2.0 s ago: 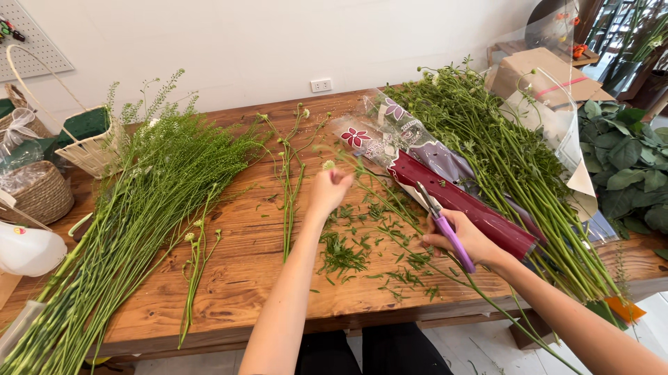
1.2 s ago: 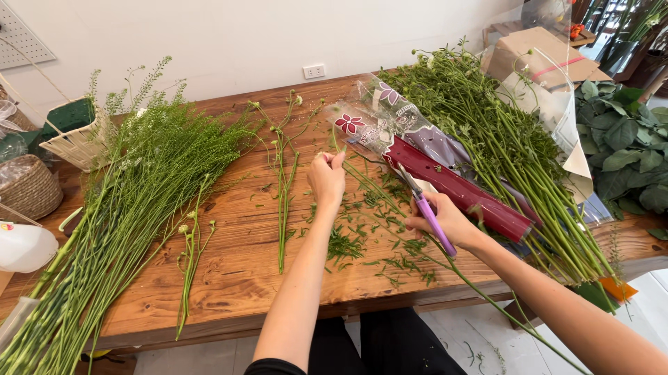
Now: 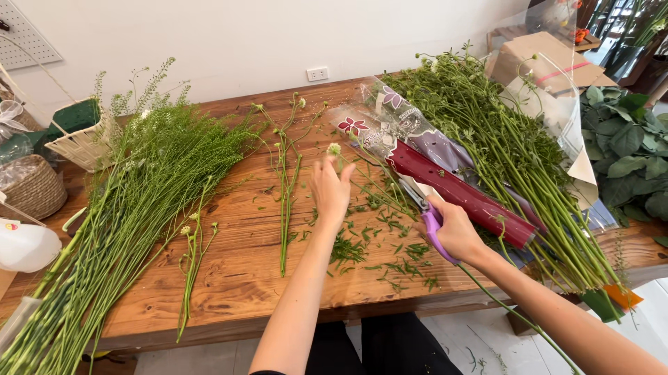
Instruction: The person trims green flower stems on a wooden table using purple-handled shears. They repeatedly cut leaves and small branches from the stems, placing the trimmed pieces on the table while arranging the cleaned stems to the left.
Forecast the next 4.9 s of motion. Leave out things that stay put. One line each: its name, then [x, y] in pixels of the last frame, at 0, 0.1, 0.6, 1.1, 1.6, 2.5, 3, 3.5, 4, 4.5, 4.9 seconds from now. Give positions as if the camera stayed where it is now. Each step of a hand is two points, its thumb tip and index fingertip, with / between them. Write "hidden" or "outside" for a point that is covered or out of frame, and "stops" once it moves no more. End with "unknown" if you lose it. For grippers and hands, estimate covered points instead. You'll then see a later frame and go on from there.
purple-handled shears: [429, 214] [430, 213] [432, 214] [429, 220] [445, 215] [436, 210] [397, 158] [398, 160] [402, 156] [409, 151] [442, 236]
long stem with white bloom: [438, 242] [439, 241] [441, 242] [434, 244] [442, 240] [440, 246] [435, 236] [434, 237] [433, 238] [438, 243] [460, 261]
left hand: [354, 164]/[338, 161] [356, 172]/[343, 173] [348, 178]/[344, 180] [342, 181]/[341, 182] [314, 176]/[313, 175] [342, 174]/[345, 166] [377, 171]/[377, 156] [366, 169]/[369, 164] [371, 168]/[378, 163] [334, 145]/[330, 141] [351, 199]/[350, 200]
right hand: [416, 228]/[424, 219] [416, 230]/[427, 220] [417, 231]/[432, 224] [415, 239]/[426, 233] [430, 234]/[438, 227] [413, 229]/[429, 222] [376, 172]/[384, 162] [375, 171]/[383, 164] [378, 170]/[387, 162] [383, 166]/[392, 155] [442, 259]/[442, 250]

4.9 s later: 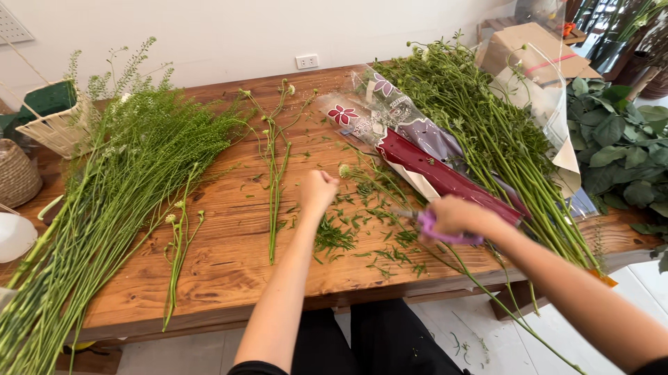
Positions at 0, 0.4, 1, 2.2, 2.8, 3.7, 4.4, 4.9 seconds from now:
purple-handled shears: [430, 221] [432, 210] [413, 69] [509, 157] [480, 163] [489, 139] [456, 164] [475, 169]
long stem with white bloom: [447, 245] [444, 238] [385, 150] [273, 163] stops
long leafy green stem: hidden hidden hidden hidden hidden [485, 162] [434, 151] [353, 125]
left hand: [341, 184]/[340, 186] [371, 218]/[373, 222] [388, 201]/[384, 202] [275, 168]/[275, 167] [383, 170]/[388, 169] [376, 168]/[379, 168] [447, 131]/[445, 131] [341, 95]/[344, 98]
right hand: [430, 244]/[430, 235] [433, 229]/[429, 222] [386, 87]/[401, 76] [487, 161]/[502, 157] [483, 178]/[480, 163] [467, 153]/[478, 148] [426, 180]/[436, 168] [466, 151]/[451, 177]

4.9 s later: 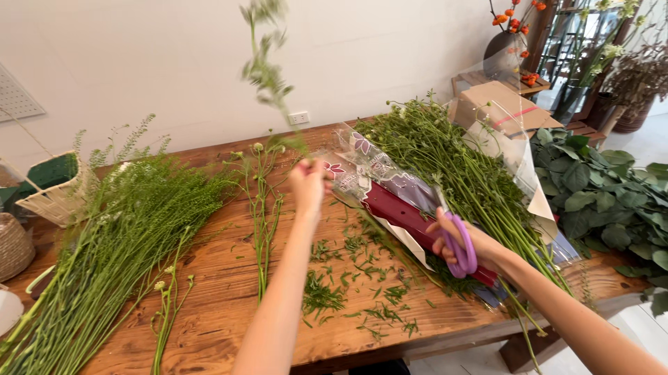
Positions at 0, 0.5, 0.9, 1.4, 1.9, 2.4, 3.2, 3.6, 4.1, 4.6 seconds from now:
purple-handled shears: [452, 224] [425, 284] [438, 276] [423, 225] [429, 234] [430, 232] [446, 218] [452, 224] [447, 212] [445, 212]
long leafy green stem: [334, 187] [319, 212] [330, 217] [394, 223] [398, 239] [405, 237] [425, 219] [430, 228] [415, 225] [416, 228]
left hand: [321, 162]/[324, 164] [282, 186]/[289, 193] [301, 190]/[306, 191] [405, 219]/[405, 220] [389, 219]/[385, 228] [399, 248]/[401, 248] [236, 259]/[236, 263] [320, 224]/[321, 227] [399, 242]/[401, 247] [375, 239]/[369, 234]
right hand: [440, 208]/[431, 232] [415, 261]/[410, 304] [420, 269]/[423, 289] [395, 236]/[406, 228] [404, 244]/[418, 238] [410, 242]/[420, 236] [424, 228]/[436, 221] [430, 230]/[447, 226] [418, 210]/[433, 210] [417, 221]/[431, 216]

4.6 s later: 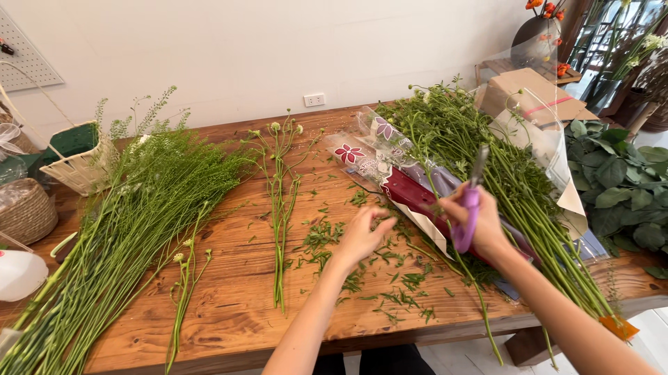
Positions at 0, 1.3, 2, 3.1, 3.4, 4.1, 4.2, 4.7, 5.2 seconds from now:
purple-handled shears: [471, 198] [452, 198] [446, 204] [367, 269] [373, 269] [459, 208] [465, 203] [466, 227] [446, 258]
long leafy green stem: [444, 211] [441, 209] [441, 210] [445, 221] [445, 221] [445, 221] [454, 228] [455, 233] [424, 247]
thin short sprig with bud: hidden hidden hidden [145, 312] [150, 312] [161, 312] stops
left hand: [396, 221]/[389, 216] [395, 214]/[397, 232] [417, 219]/[408, 224] [158, 309]/[144, 324] [165, 310]/[155, 314] [362, 254]/[359, 249] [364, 253]/[358, 250] [362, 248]/[358, 250] [404, 193]/[390, 184]
right hand: [441, 205]/[456, 201] [423, 201]/[438, 198] [420, 210]/[434, 206] [355, 290]/[370, 280] [361, 288]/[367, 277] [437, 214]/[449, 207] [444, 211]/[461, 203] [445, 234]/[459, 229] [422, 267]/[431, 256]

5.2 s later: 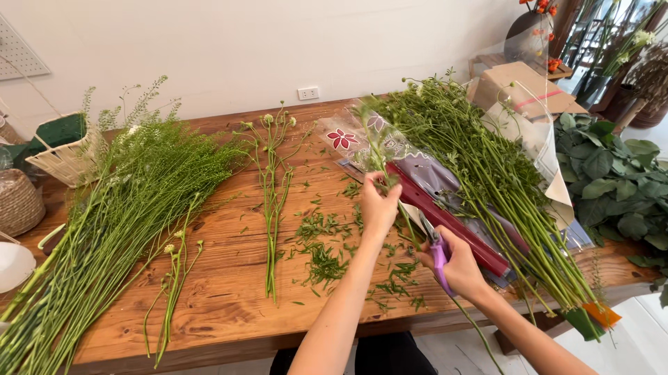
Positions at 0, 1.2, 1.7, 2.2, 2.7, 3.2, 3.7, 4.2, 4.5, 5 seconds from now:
purple-handled shears: [437, 250] [455, 181] [433, 198] [429, 208] [429, 209] [431, 213] [424, 226] stops
long leafy green stem: [415, 237] [432, 196] [409, 214] [406, 221] [406, 222] [408, 222] [406, 236] [403, 226] [404, 226] [405, 233]
left hand: [397, 186]/[383, 177] [390, 187]/[380, 173] [363, 180]/[362, 185] [350, 180]/[345, 175] [354, 178]/[350, 186] [374, 187]/[362, 187] [337, 189]/[335, 183] [378, 175]/[365, 181] [373, 191]/[374, 197] [379, 207]/[381, 214]
right hand: [414, 259]/[423, 247] [421, 187]/[437, 181] [403, 206]/[417, 201] [400, 216]/[413, 211] [401, 218]/[415, 212] [403, 223]/[418, 215] [398, 240]/[412, 229] [401, 233]/[414, 223] [403, 236]/[414, 226] [406, 239]/[417, 231]

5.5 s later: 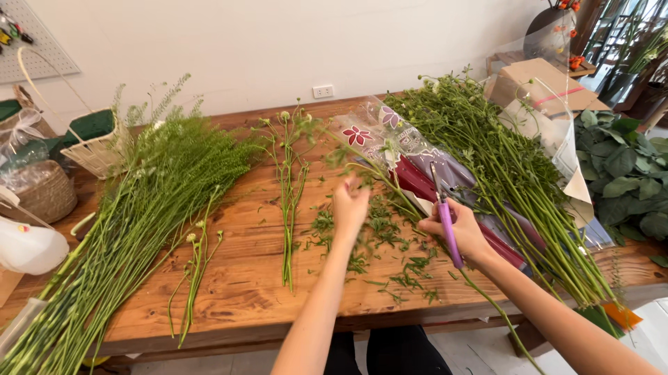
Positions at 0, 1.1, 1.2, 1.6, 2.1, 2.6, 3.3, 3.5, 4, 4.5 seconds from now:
purple-handled shears: [445, 211] [436, 222] [435, 221] [437, 223] [437, 224] [445, 225] [437, 224] [438, 224] [440, 226] [439, 231]
long leafy green stem: [428, 221] [421, 233] [423, 233] [423, 234] [425, 236] [430, 237] stops
left hand: [371, 188]/[359, 175] [368, 186]/[363, 166] [365, 184]/[368, 166] [365, 186]/[370, 179] [343, 193]/[349, 191] [357, 197]/[348, 185] [358, 183]/[352, 186] [355, 183]/[351, 188] [373, 188]/[357, 184] [328, 169]/[328, 179]
right hand: [419, 227]/[432, 216] [416, 242]/[427, 230] [415, 240]/[427, 227] [420, 238]/[431, 226] [421, 241]/[431, 229] [426, 245]/[438, 232] [424, 242]/[434, 229] [424, 243]/[434, 231] [422, 245]/[431, 233] [423, 249]/[433, 237]

